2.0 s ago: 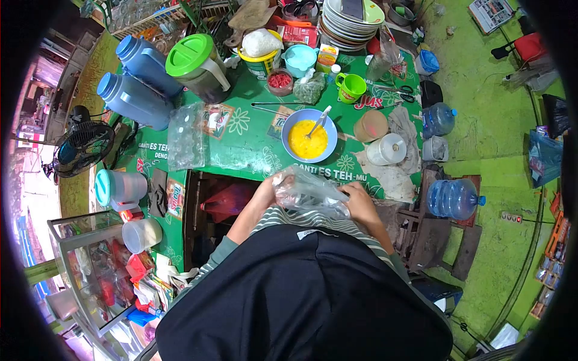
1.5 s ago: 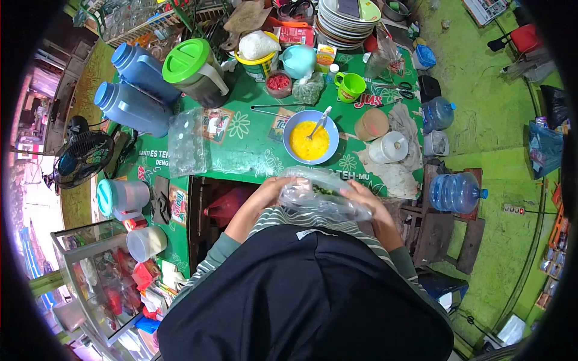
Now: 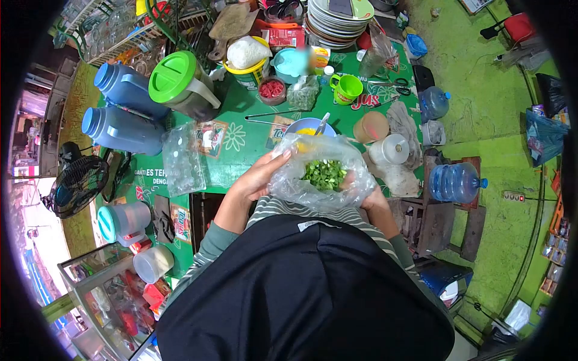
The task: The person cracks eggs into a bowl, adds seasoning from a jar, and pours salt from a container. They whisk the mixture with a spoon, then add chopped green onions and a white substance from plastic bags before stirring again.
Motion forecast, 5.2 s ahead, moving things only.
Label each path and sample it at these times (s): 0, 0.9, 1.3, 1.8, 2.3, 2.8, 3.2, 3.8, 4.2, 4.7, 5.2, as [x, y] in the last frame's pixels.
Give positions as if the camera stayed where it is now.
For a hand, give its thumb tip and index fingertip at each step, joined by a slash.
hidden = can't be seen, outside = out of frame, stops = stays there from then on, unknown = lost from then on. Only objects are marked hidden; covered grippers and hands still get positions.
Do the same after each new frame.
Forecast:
large clear plastic bag: [322, 172] [313, 138] [310, 146] [316, 143] [313, 142] [310, 137] [308, 135] [312, 138] [311, 135] stops
left hand: [286, 148]/[296, 147] [292, 129]/[300, 123] [287, 139]/[289, 135] [293, 136]/[292, 133] [284, 150]/[279, 146] [281, 148]/[275, 145] [281, 147]/[277, 140] [277, 147]/[277, 140] [285, 147]/[290, 129] [278, 139]/[273, 135] [283, 141]/[282, 132]
right hand: [356, 166]/[355, 168] [339, 132]/[329, 130] [338, 142]/[331, 141] [346, 134]/[340, 131] [352, 125]/[348, 122] [343, 130]/[346, 129] [338, 142]/[346, 132] [355, 124]/[362, 118] [343, 128]/[345, 124] [345, 134]/[348, 114] [333, 131]/[341, 126]

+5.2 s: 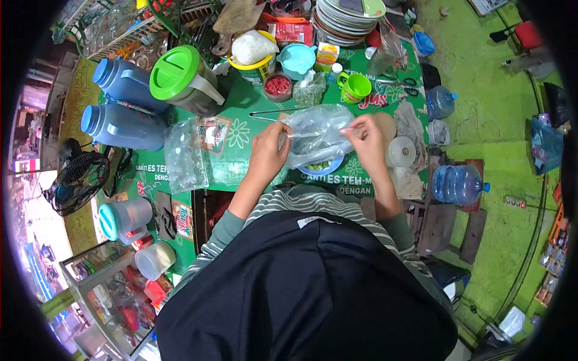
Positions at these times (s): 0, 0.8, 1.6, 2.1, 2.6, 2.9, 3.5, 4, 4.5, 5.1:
large clear plastic bag: [317, 134] [256, 127] [233, 152] [229, 147] [224, 153] stops
small plastic bag of chopped green onions: [310, 88] [310, 88] [304, 91] [315, 90] [289, 148] [281, 178] [282, 193] [287, 188] [294, 177] [291, 174]
left hand: [289, 142]/[288, 133] [237, 151]/[243, 149] [206, 171]/[210, 167] [208, 163]/[204, 155] [273, 141]/[276, 122] [272, 170]/[277, 153] [273, 180]/[268, 177] [279, 174]/[276, 173] [285, 162]/[284, 157] [286, 161]/[294, 155]
right hand: [341, 133]/[350, 128] [356, 184]/[356, 179] [310, 87]/[312, 86] [314, 90]/[324, 85] [290, 136]/[293, 128] [283, 169]/[285, 162] [285, 180]/[283, 174] [293, 177]/[286, 170] [296, 165]/[288, 153] [301, 156]/[300, 148]

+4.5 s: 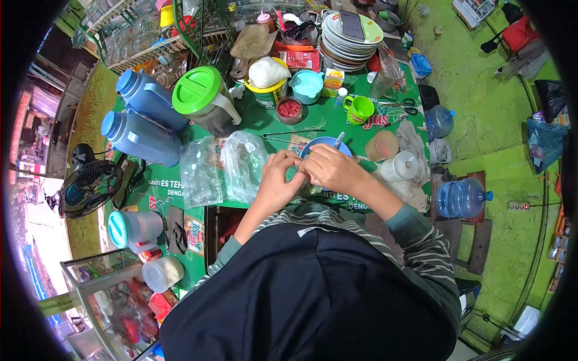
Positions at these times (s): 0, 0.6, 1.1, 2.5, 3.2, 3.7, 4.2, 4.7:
small plastic bag of chopped green onions: [310, 185] [307, 182] [306, 181] [311, 182] [314, 150] [337, 131] [328, 164] [327, 160]
left hand: [301, 173]/[299, 168] [302, 172]/[309, 166] [304, 164]/[306, 168] [306, 168]/[309, 155] [307, 135]/[309, 123] [316, 150]/[317, 128] [331, 176]/[325, 159] [296, 148]/[301, 158]
right hand: [311, 174]/[305, 163] [316, 166]/[315, 158] [315, 167]/[317, 160] [324, 169]/[322, 165] [321, 135]/[324, 132] [359, 120]/[356, 116] [374, 114]/[371, 108] [349, 140]/[345, 140]

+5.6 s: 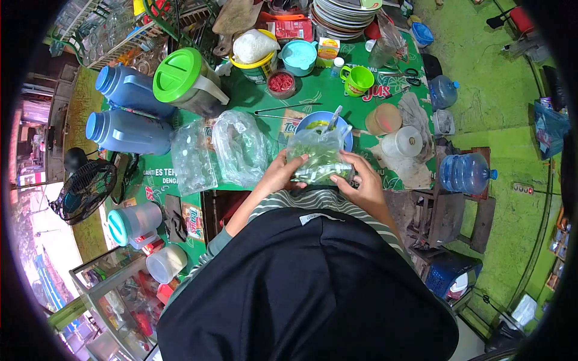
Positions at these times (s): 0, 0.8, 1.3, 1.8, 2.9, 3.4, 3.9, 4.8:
small plastic bag of chopped green onions: [318, 159] [315, 166] [311, 168] [308, 168] [275, 152] [274, 138] [245, 137] [248, 140]
metal spoon: [332, 120] [332, 120] [332, 120] [332, 120] hidden [332, 145] [339, 142] [340, 151]
left hand: [305, 155]/[298, 148] [305, 154]/[316, 165] [310, 160]/[303, 146] [304, 157]/[301, 157] [269, 163]/[267, 143] [265, 153]/[262, 138] [251, 156]/[243, 142] [258, 150]/[253, 148]
right hand: [333, 177]/[341, 155] [323, 190]/[326, 166] [342, 173]/[337, 162] [324, 173]/[319, 163] [338, 122]/[338, 119] [351, 149]/[342, 141] [351, 147]/[347, 141] [346, 151]/[346, 149]

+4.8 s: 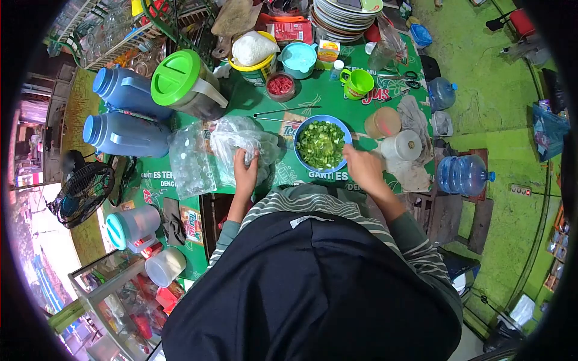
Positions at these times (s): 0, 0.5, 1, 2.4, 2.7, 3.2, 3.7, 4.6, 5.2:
metal spoon: [340, 155] [336, 151] [339, 150] [335, 153] [335, 150] [333, 154] [333, 149] [323, 160] [345, 139]
right hand: [345, 155]/[346, 153] [343, 153]/[344, 150] [346, 152]/[347, 149] [342, 161]/[340, 154] [348, 157]/[347, 151] [344, 155]/[345, 151] [342, 151]/[341, 151] [334, 162]/[335, 160] [361, 142]/[358, 141]

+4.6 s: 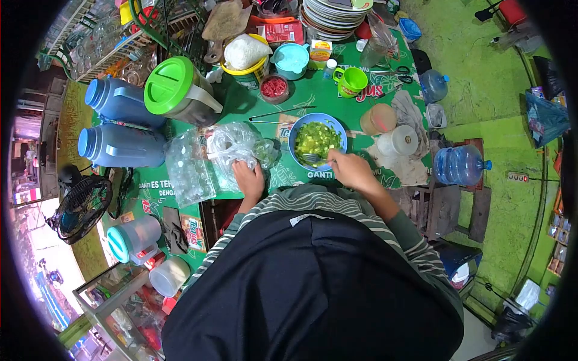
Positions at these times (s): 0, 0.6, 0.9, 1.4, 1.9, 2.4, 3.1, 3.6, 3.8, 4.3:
large clear plastic bag: [226, 157] [226, 157] [226, 157] [226, 157] [226, 157] [226, 157] [244, 132] [245, 140] [250, 142] [250, 142]
small plastic bag of chopped green onions: [245, 148] [245, 148] [245, 147] [244, 148] [245, 148] [244, 146] [252, 142] [288, 155] [306, 155] [323, 165]
metal spoon: [322, 160] [343, 138] [339, 131] [330, 141] [328, 156] [339, 144] [336, 142] [349, 144] [355, 145] [355, 145]
left hand: [257, 165]/[246, 162] [257, 165]/[246, 162] [257, 164]/[245, 162] [256, 165]/[246, 163] [256, 164]/[245, 161] [255, 159]/[243, 156] [245, 147]/[241, 141] [261, 131]/[273, 130] [280, 133]/[297, 134] [322, 156]/[324, 156]
right hand: [332, 162]/[333, 159] [359, 140]/[356, 139] [356, 129]/[353, 127] [342, 153]/[339, 145] [342, 157]/[336, 154] [347, 144]/[345, 142] [341, 144]/[343, 143] [316, 148]/[312, 134] [329, 157]/[324, 149] [347, 160]/[353, 173]

